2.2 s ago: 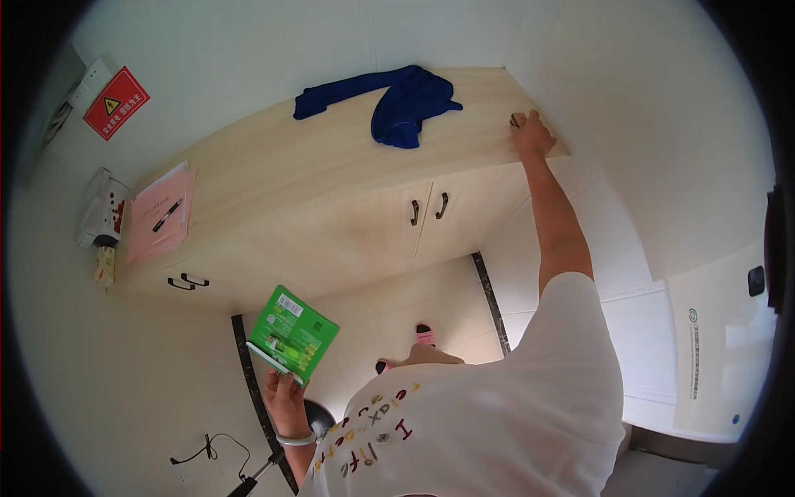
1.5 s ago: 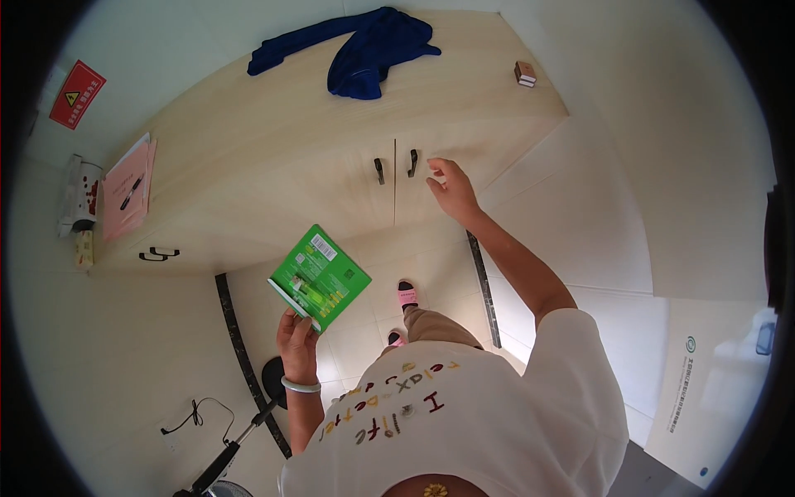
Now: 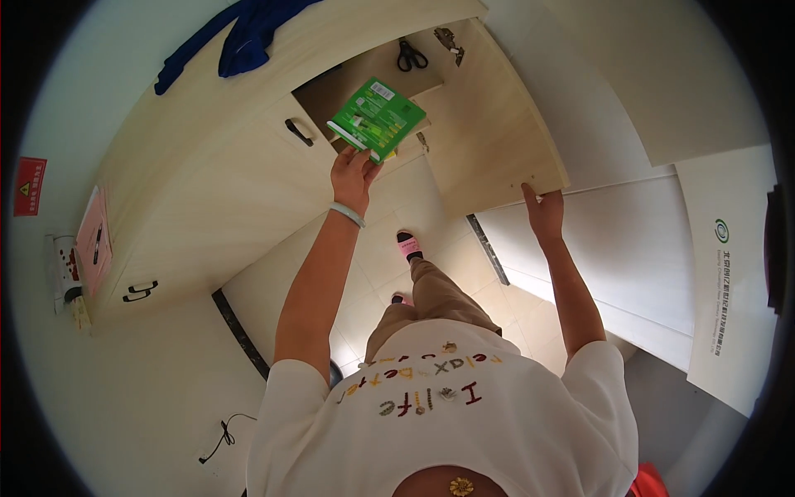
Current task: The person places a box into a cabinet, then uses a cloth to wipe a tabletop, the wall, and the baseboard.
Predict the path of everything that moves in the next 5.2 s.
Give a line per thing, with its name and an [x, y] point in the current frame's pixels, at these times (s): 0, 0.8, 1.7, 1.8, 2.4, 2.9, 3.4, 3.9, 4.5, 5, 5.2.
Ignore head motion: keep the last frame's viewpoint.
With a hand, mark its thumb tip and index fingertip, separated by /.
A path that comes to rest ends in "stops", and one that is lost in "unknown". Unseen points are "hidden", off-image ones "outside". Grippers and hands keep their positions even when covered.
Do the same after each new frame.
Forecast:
green flat box: [376, 119] [385, 112] [315, 70] [307, 74] hidden hidden [312, 60] [312, 60] hidden hidden hidden
light wooden cabinet door with black handle: [491, 137] [507, 127] stops
left hand: [367, 151]/[364, 143] [362, 134]/[362, 128] [356, 304]/[361, 301] [355, 320]/[359, 317] [352, 322]/[354, 319] [351, 315]/[356, 313] [356, 325]/[358, 322] [369, 335]/[372, 333] [371, 326]/[373, 324] [366, 317]/[369, 313] [358, 313]/[360, 309]
right hand: [524, 190]/[536, 176] [414, 120]/[403, 126] [336, 56]/[331, 60] [323, 59]/[320, 63] [333, 73]/[333, 72] outside unknown

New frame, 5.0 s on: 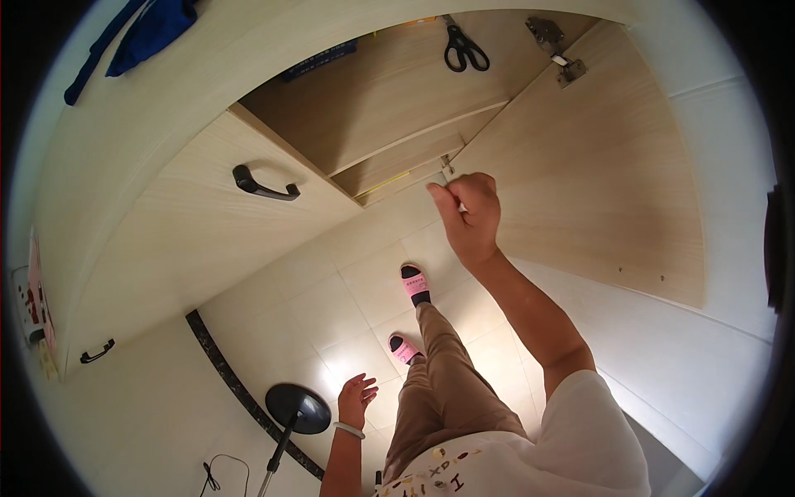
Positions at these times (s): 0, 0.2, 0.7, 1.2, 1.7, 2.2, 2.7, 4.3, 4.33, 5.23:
light wooden cabinet door with black handle: [596, 180] [596, 180] [590, 195] [548, 219] [483, 129] [406, 119] stops
dark blue cloth: [149, 30] [149, 30] [149, 30] [149, 30] [149, 30] [149, 30] outside outside stops
left hand: [361, 382]/[364, 375] [352, 380]/[354, 372] [339, 399]/[343, 386] [310, 388]/[314, 375] [288, 332]/[295, 314] [145, 287]/[162, 235] outside outside outside outside
right hand: [434, 184]/[447, 196] [571, 244]/[574, 239] [663, 238]/[682, 229] [541, 218]/[558, 210] [412, 143]/[414, 136] [357, 150]/[389, 92] outside outside outside outside

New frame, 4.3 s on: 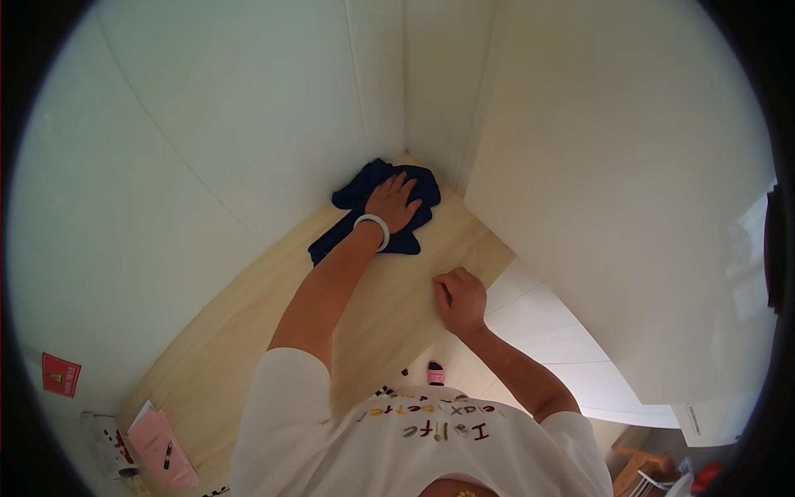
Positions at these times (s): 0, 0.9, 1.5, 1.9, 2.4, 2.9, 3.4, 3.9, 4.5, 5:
dark blue cloth: [385, 206] [384, 198] [391, 204] [397, 211] [423, 235] [401, 241] [410, 201] [427, 194] [251, 311] [247, 302]
left hand: [425, 205]/[417, 183] [422, 181]/[408, 162] [432, 198]/[415, 176] [460, 205]/[441, 181] [458, 244]/[466, 225] [353, 215]/[337, 199] [432, 223]/[404, 185] [435, 211]/[419, 182] [261, 329]/[237, 302] [260, 315]/[230, 298]
right hand: [442, 286]/[441, 283] [439, 288]/[437, 287] [439, 289]/[437, 286] [441, 282]/[439, 281] [444, 305]/[442, 303] [445, 288]/[442, 285] [459, 262]/[457, 258] [460, 258]/[456, 253] [465, 254]/[461, 249] [454, 257]/[453, 253]

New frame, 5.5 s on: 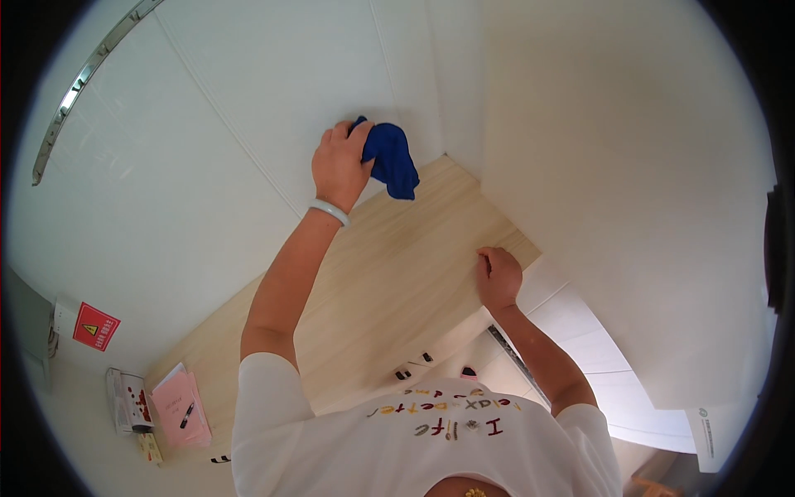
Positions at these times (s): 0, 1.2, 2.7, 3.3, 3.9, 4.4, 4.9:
dark blue cloth: [388, 155] [403, 225] stops
left hand: [368, 155]/[369, 126] [342, 258]/[341, 232] [340, 275]/[335, 248] stops
right hand: [483, 257]/[482, 254] [448, 210]/[451, 212] [400, 146]/[406, 152] [403, 153]/[408, 160] [402, 149]/[407, 155] [352, 197]/[359, 195] [345, 211]/[350, 210]

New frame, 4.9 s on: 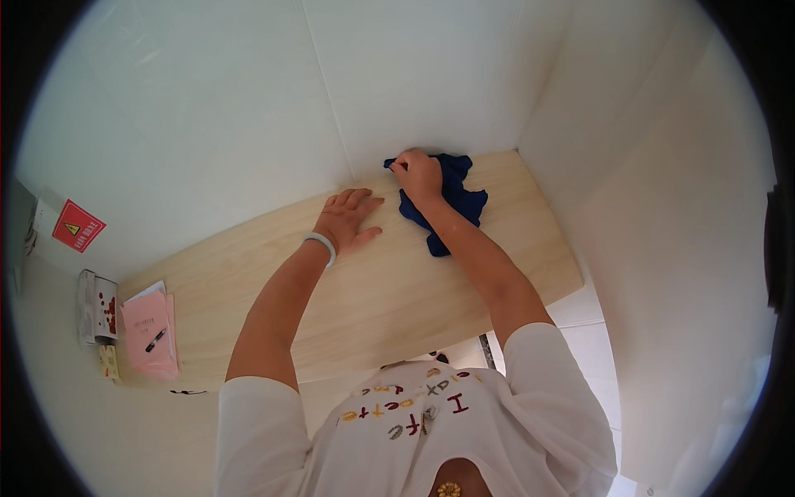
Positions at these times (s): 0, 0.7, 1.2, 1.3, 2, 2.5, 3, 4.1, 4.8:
dark blue cloth: [443, 199] [445, 198] [449, 198] [447, 195] [453, 191] [395, 178] [286, 199] [288, 200] [310, 202]
right hand: [396, 165]/[401, 167] [396, 164]/[401, 165] [398, 165]/[405, 167] [393, 165]/[400, 167] [397, 173]/[402, 172] [313, 173]/[312, 169] [298, 204]/[301, 203] [303, 199]/[286, 193] [311, 191]/[290, 187]

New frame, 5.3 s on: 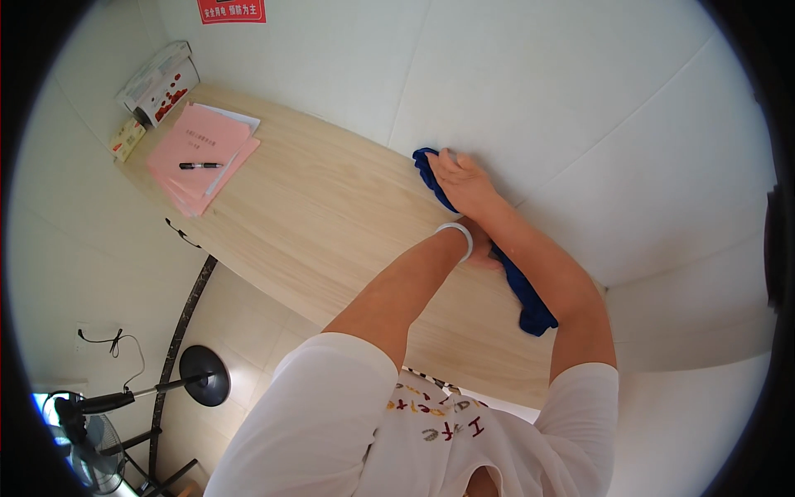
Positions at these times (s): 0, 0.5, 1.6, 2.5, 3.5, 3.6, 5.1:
dark blue cloth: [434, 181] [475, 211] [475, 215] [463, 196] [454, 194] [455, 195] [538, 264]
right hand: [445, 176]/[431, 156] [477, 174]/[471, 154] [483, 201]/[475, 184] [483, 196]/[473, 173] [473, 196]/[466, 178] [475, 197]/[468, 178] [588, 226]/[601, 233]

